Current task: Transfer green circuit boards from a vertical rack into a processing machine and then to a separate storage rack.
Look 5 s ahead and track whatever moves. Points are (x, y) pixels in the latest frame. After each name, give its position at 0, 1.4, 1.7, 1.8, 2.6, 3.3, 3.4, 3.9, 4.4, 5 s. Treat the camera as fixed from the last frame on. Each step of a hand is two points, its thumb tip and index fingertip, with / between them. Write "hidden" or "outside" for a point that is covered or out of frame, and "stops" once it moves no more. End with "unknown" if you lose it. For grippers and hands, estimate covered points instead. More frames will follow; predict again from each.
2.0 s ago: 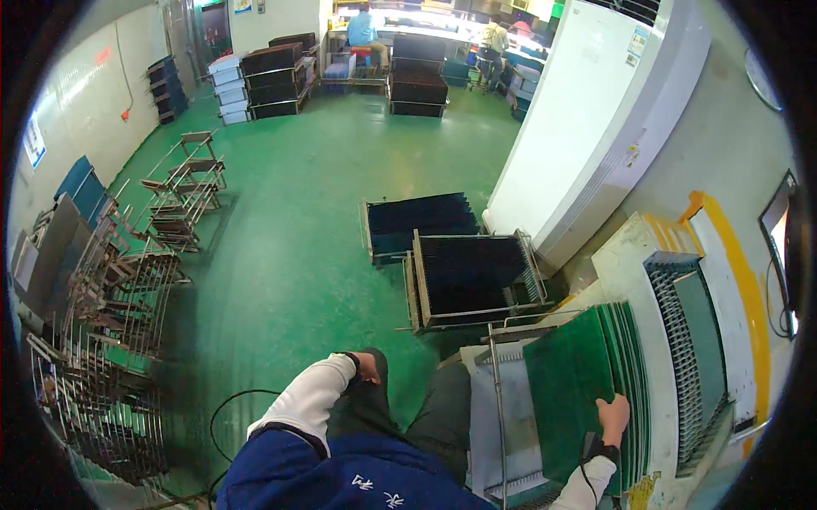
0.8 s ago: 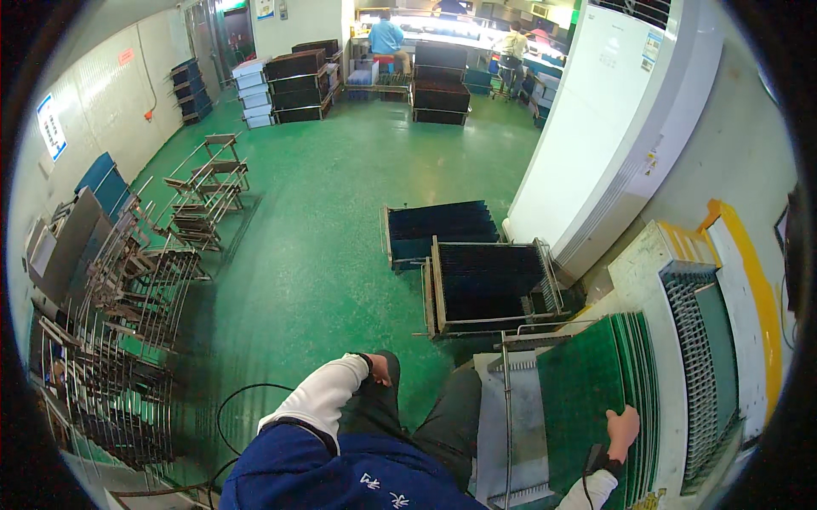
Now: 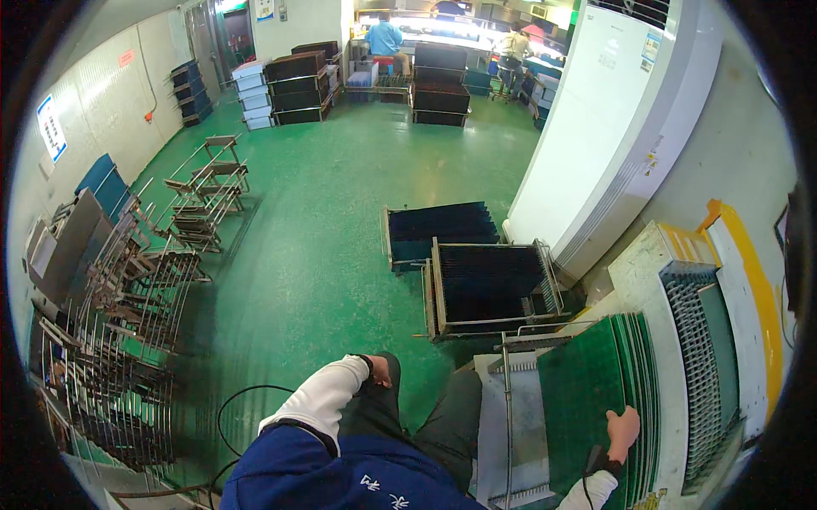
green circuit board: (583, 407) (584, 406) (584, 407) (584, 407) (591, 405) (713, 361) (715, 353) (707, 371) (711, 363) (716, 359)
left hand: (391, 388)/(383, 386) (389, 387)/(383, 385) (390, 388)/(384, 386) (389, 388)/(382, 385) (387, 384)/(376, 381) (382, 382)/(371, 379) (380, 382)/(369, 379) stops
right hand: (611, 417)/(625, 412) (611, 416)/(627, 411) (611, 416)/(627, 412) (611, 416)/(627, 411) (618, 412)/(630, 408) (717, 430)/(725, 423) (710, 419)/(712, 413) (698, 404)/(691, 402) (688, 380)/(694, 378) (684, 376)/(695, 374)

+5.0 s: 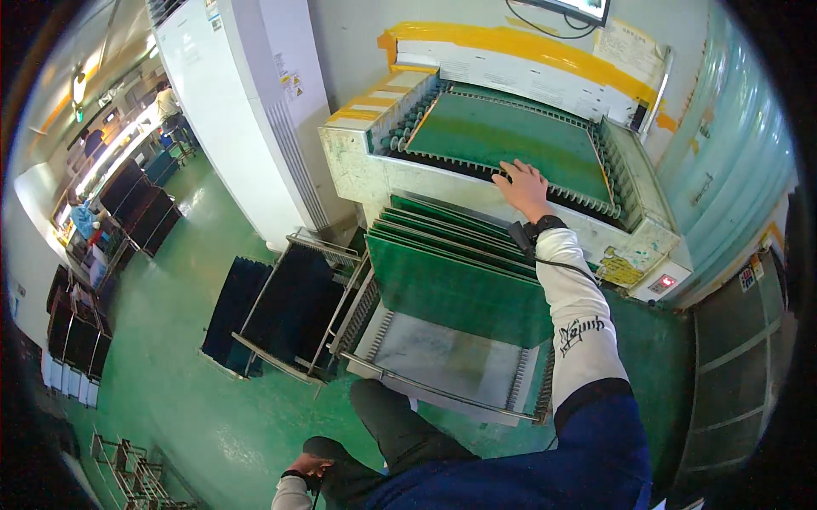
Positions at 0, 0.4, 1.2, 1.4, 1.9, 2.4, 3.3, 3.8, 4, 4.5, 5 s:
left hand: (332, 463)/(325, 469) (333, 462)/(329, 467) (336, 462)/(327, 471) (335, 461)/(328, 469) (340, 457)/(336, 464) (335, 460)/(331, 466) (322, 462)/(318, 472) (299, 428)/(289, 427) (301, 431)/(287, 425) (303, 428)/(289, 424) (299, 423)/(288, 422)
right hand: (496, 179)/(505, 163) (488, 194)/(495, 174) (461, 305)/(462, 282) (458, 295)/(459, 276) (471, 283)/(479, 270) (470, 274)/(477, 253) (469, 278)/(476, 257) (472, 280)/(478, 265) (472, 280)/(477, 265) (476, 278)/(481, 262) (479, 276)/(485, 258)

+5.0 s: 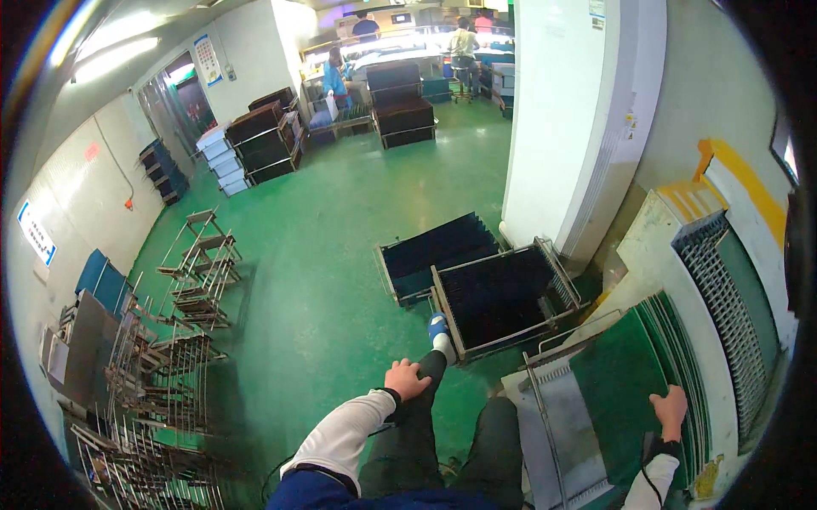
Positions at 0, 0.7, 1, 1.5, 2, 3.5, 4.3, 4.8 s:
left hand: (428, 380)/(417, 370) (431, 377)/(421, 372) (428, 377)/(418, 371) (425, 367)/(422, 368) (425, 376)/(436, 375) (421, 390)/(436, 390) (404, 371)/(420, 367) unknown

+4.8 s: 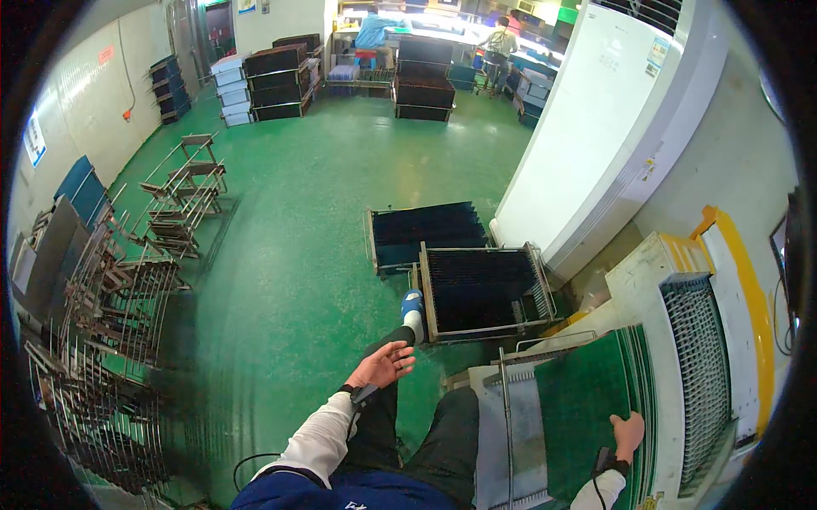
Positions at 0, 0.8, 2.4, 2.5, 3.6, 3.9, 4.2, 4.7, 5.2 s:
green circuit board: (582, 414) (582, 415) (582, 415) (582, 415) (580, 426) (609, 424) (675, 404) (721, 389) (710, 382)
right hand: (613, 422)/(629, 417) (612, 421)/(629, 416) (612, 420)/(627, 417) (612, 420)/(627, 417) (612, 420)/(623, 413) (668, 417)/(678, 411) (719, 424)/(718, 417) (709, 433)/(708, 430) (700, 406)/(695, 404)

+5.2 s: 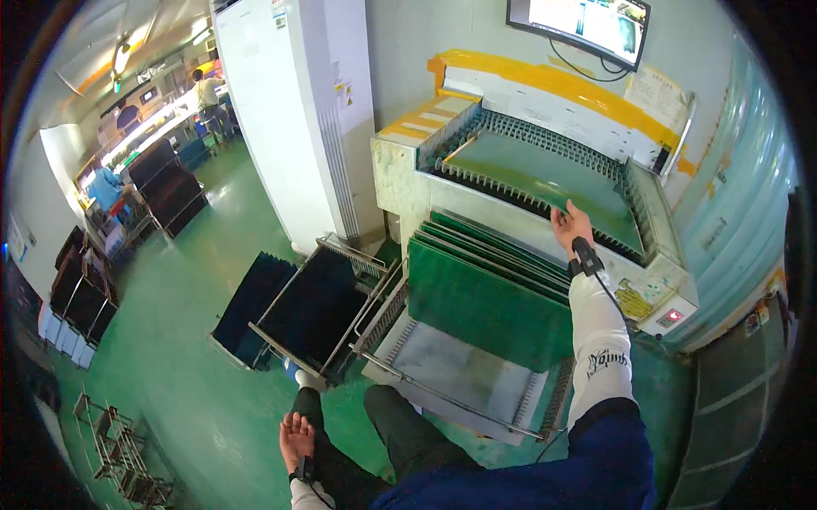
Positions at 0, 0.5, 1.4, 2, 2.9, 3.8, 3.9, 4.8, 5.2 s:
green circuit board: (546, 181) (546, 169) (537, 153) stops
green circuit board: (488, 303) (488, 303) (488, 303) (488, 303) (488, 303) (470, 308) stops
right hand: (571, 198)/(565, 201) (548, 196)/(550, 194) (544, 190)/(555, 184) (507, 282)/(513, 258) (498, 310)/(501, 278) (498, 294)/(505, 283) stops

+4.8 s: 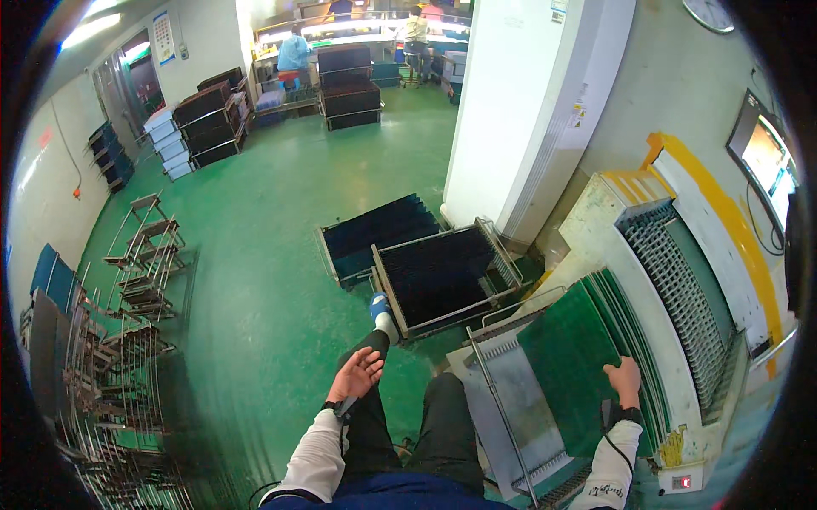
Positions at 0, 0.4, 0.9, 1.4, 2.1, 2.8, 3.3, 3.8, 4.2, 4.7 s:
green circuit board: (573, 367) (573, 368) (573, 368) (573, 368) (614, 360) (681, 301) (684, 308) (685, 300) (690, 294) (690, 294)
right hand: (606, 369)/(618, 364) (607, 368)/(616, 363) (607, 368)/(618, 363) (608, 366)/(619, 361) (670, 351)/(675, 343) (696, 351)/(695, 351) (685, 339)/(674, 341) (668, 325)/(677, 320) (671, 318)/(681, 312) (636, 348)/(645, 337)

